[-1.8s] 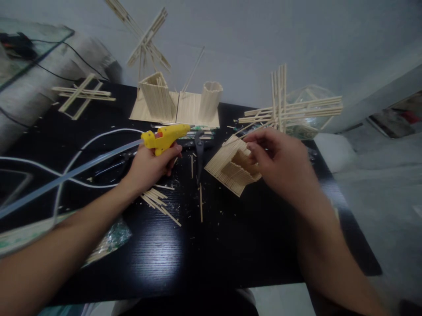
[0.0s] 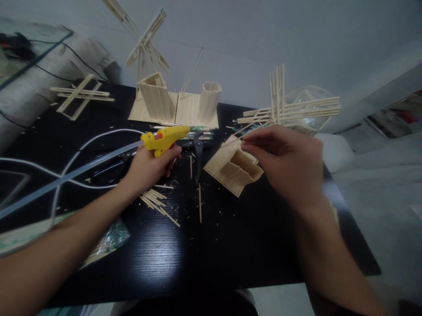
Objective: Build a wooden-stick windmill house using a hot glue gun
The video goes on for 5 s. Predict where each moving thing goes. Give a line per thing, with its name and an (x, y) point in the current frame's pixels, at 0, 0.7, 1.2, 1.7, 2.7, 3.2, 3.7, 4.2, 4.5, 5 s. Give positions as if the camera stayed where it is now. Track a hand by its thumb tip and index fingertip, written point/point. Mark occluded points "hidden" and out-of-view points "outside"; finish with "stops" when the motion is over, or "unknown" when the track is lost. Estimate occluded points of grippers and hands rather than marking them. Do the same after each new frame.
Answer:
right hand: (243, 145)/(244, 142) (237, 148)/(243, 141) (236, 148)/(243, 147) (241, 148)/(238, 145) (234, 152)/(231, 153) (229, 155)/(229, 158) (233, 155)/(224, 152) (229, 156)/(229, 155) (229, 152)/(230, 154) (231, 155)/(227, 152)

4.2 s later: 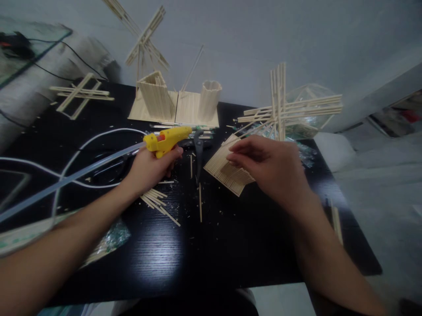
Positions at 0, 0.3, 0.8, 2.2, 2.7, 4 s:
right hand: (230, 156)/(230, 154) (229, 151)/(230, 154) (232, 154)/(227, 152) (284, 135)/(277, 126) (277, 181)/(270, 179) (219, 188)/(215, 185)

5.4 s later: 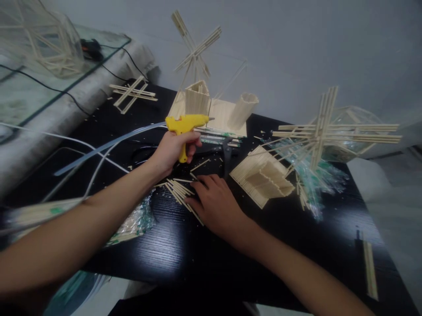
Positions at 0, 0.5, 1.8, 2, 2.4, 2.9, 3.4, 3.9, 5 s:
yellow hot glue gun: (186, 125) (184, 124) (186, 126) (187, 126) (186, 126) (186, 126) (199, 138) stops
pile of short wooden sticks: (179, 192) (183, 184) (192, 184) stops
left hand: (201, 135)/(199, 141) (199, 134)/(197, 139) (203, 137)/(198, 144) (202, 137)/(199, 144) (202, 137)/(198, 143) (203, 137)/(198, 141) (211, 148)/(206, 158) (212, 146)/(206, 157) (216, 150)/(205, 159)
right hand: (186, 198)/(192, 187) (194, 187)/(189, 186) (240, 217)/(233, 211) (240, 216)/(232, 215) (205, 210)/(196, 211) (219, 206)/(214, 199) (205, 214)/(209, 221) (280, 189)/(297, 183) (264, 191)/(270, 172)

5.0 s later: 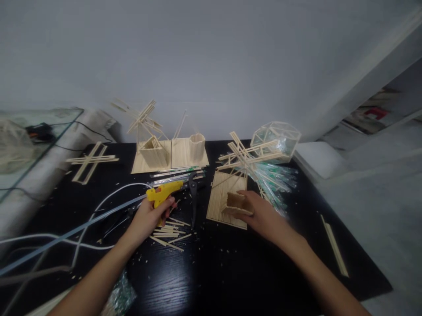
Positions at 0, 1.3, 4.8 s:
yellow hot glue gun: (163, 191) (166, 195) (145, 183)
wooden-stick windmill house with rectangular box: (233, 199) (221, 142) (216, 154)
dark cutting pliers: (194, 194) (194, 194) (240, 193)
left hand: (178, 198)/(174, 205) (178, 200)/(176, 202) (157, 185)/(156, 192)
right hand: (236, 213)/(236, 193) (226, 150)/(224, 140) (261, 209)/(253, 199)

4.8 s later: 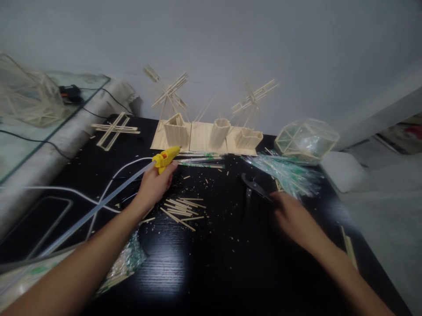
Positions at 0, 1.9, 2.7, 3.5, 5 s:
yellow hot glue gun: (166, 158) hidden (190, 167) (181, 162) (179, 160)
bunch of plastic-wrapped chopsticks: (198, 161) (267, 165) (213, 192) (263, 165) (306, 258)
right hand: (277, 207)/(269, 196) (248, 164)/(245, 181) (197, 189)/(194, 202) (247, 169)/(240, 171) (285, 228)/(286, 252)

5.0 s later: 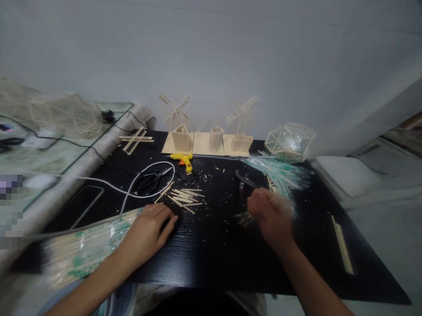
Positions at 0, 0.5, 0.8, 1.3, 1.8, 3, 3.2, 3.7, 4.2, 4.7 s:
bunch of plastic-wrapped chopsticks: (267, 208) (262, 204) (258, 201) (258, 201) (258, 200) (260, 198) stops
pile of short wooden sticks: (185, 197) (185, 197) (189, 196) (193, 192) (192, 193) (195, 194) (197, 195) (207, 189) (221, 176) (220, 181)
left hand: (174, 215)/(172, 221) (159, 202)/(163, 207) (184, 201)/(183, 203) (188, 196)/(186, 189) (165, 194)/(162, 197) (182, 201)/(181, 205) (188, 204)/(192, 197) (201, 190)/(199, 191) (215, 179)/(213, 177) (194, 204)/(191, 205)

